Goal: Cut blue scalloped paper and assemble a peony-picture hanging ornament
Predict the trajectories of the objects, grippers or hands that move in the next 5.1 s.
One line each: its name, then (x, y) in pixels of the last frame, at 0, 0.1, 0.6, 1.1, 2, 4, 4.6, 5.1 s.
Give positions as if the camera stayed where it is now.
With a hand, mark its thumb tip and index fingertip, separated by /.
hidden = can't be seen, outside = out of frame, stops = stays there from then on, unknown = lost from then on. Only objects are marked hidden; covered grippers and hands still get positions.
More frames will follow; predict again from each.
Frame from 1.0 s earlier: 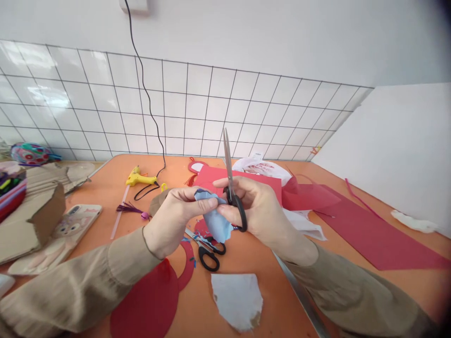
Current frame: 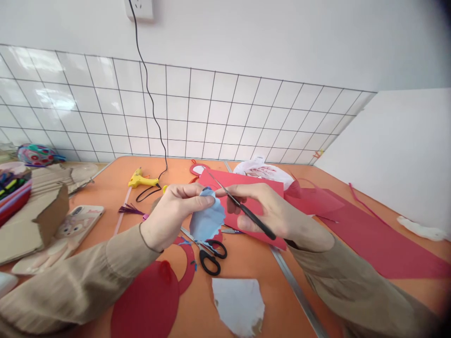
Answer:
blue scalloped paper: (207, 219) (206, 219) (205, 223) (206, 224) (206, 224) (204, 235) (202, 234) (209, 232)
black-handled scissors: (235, 201) (237, 204) (238, 211) (237, 212) (237, 211) hidden hidden (241, 215)
left hand: (218, 199)/(212, 212) (218, 199)/(214, 211) (219, 203)/(218, 213) (220, 205)/(217, 213) (220, 206)/(220, 212) (221, 219)/(224, 221) (221, 218)/(224, 220) (225, 214)/(224, 218)
right hand: (229, 223)/(217, 205) (230, 228)/(220, 211) (230, 238)/(240, 230) (233, 236)/(240, 229) (234, 237)/(243, 230) unknown

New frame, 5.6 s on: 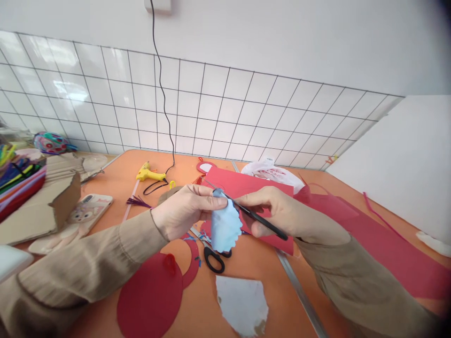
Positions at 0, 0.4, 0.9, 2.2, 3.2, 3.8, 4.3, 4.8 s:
blue scalloped paper: (225, 223) (224, 220) (223, 220) (221, 219) (213, 213) (212, 214) stops
black-handled scissors: (243, 208) (238, 205) (237, 206) (240, 191) (245, 192) (245, 208) stops
left hand: (236, 201)/(232, 211) (234, 197)/(228, 208) (234, 198)/(226, 207) (235, 201)/(232, 213) (228, 196)/(219, 205) (227, 196)/(222, 205) (229, 199)/(222, 208) (226, 201)/(225, 206)
right hand: (242, 237)/(233, 224) (238, 230)/(234, 224) (235, 228)/(237, 226) (228, 210)/(223, 190) (244, 205)/(227, 197) (240, 226)/(243, 223) (241, 231)/(245, 227) (241, 233)/(256, 228)

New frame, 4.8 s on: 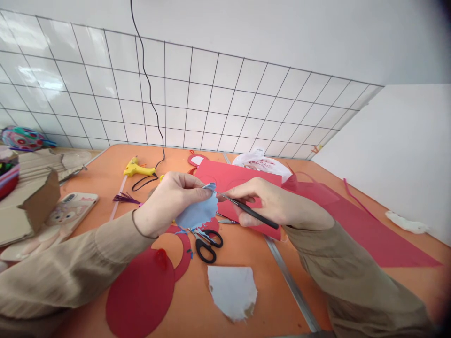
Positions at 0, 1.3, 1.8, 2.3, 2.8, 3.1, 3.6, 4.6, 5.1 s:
blue scalloped paper: (199, 210) (199, 210) (201, 208) (205, 206) (211, 207) (211, 206) (209, 205) (211, 215) (210, 220)
black-handled scissors: (235, 202) (235, 201) (234, 199) (232, 196) (229, 196) (225, 194) (223, 194) (236, 184) (248, 203)
left hand: (215, 194)/(214, 199) (213, 190)/(210, 201) (214, 188)/(210, 198) (217, 183)/(209, 195) (217, 183)/(212, 193) (215, 182)/(211, 191) (213, 180)/(211, 190) (221, 193)/(220, 206) (221, 200)/(219, 210)
right hand: (230, 224)/(245, 219) (230, 224)/(249, 218) (231, 220)/(230, 216) (230, 220)/(236, 216) (229, 219)/(231, 217) (222, 215)/(222, 216) (220, 214)/(224, 214) (227, 205)/(219, 191) (248, 233)/(227, 211)

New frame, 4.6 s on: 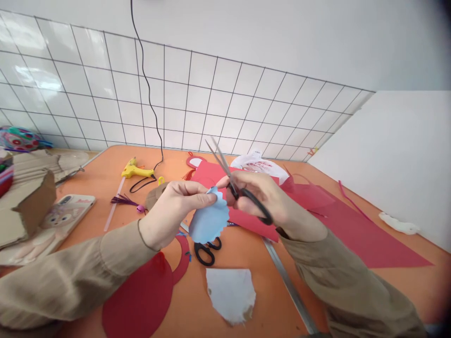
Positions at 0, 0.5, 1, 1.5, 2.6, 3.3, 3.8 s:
blue scalloped paper: (210, 218) (209, 222) (208, 230) (207, 235) (205, 236) (205, 234) (207, 231)
black-handled scissors: (235, 187) (247, 205) (250, 209) (254, 212) (249, 212) stops
left hand: (220, 196)/(219, 208) (220, 202)/(218, 213) (225, 210)/(211, 216) (223, 215)/(215, 219) (223, 216)/(218, 221) (223, 215)/(217, 219) (224, 213)/(211, 219)
right hand: (226, 207)/(218, 193) (247, 235)/(226, 213) (252, 238)/(238, 225) (265, 247)/(235, 227) (256, 249)/(235, 230) (257, 247)/(234, 227) (255, 241)/(244, 228)

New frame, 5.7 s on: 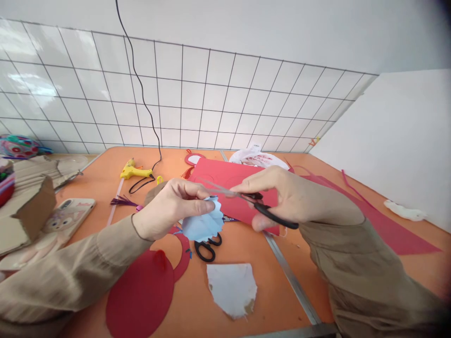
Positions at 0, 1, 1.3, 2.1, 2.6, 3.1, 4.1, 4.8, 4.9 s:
black-handled scissors: (249, 199) (222, 179) (223, 181) (220, 183) (229, 191) (231, 196) (228, 196) (225, 193) (225, 193)
left hand: (221, 205)/(215, 213) (216, 189)/(213, 201) (216, 189)/(212, 197) (214, 189)/(211, 195) (209, 185)/(207, 191) (208, 187)/(209, 194) (208, 187)/(204, 195) (209, 184)/(203, 192) (209, 184)/(203, 191)
right hand: (240, 221)/(233, 203) (210, 201)/(204, 170) (211, 202)/(202, 174) (208, 205)/(199, 178) (228, 211)/(220, 205) (231, 220)/(207, 200) (224, 223)/(206, 201) (219, 217)/(210, 209) (220, 217)/(213, 210)

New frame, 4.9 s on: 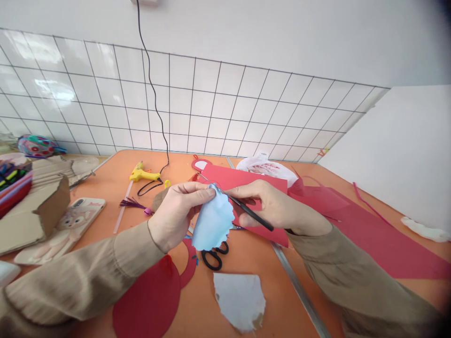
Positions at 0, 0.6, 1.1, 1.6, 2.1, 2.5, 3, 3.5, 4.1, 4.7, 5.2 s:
black-handled scissors: (235, 200) (235, 200) (233, 199) (237, 193) (239, 202) (244, 204) (247, 207) (243, 205) (239, 201) (235, 199) (235, 186)
right hand: (230, 224)/(222, 216) (230, 224)/(226, 217) (231, 225)/(228, 218) (242, 216)/(234, 212) (239, 227)/(243, 222) (246, 225)/(240, 222) (248, 233)/(234, 223) (244, 231)/(225, 215) (238, 224)/(243, 223) (243, 225)/(233, 221) (229, 209)/(219, 196)

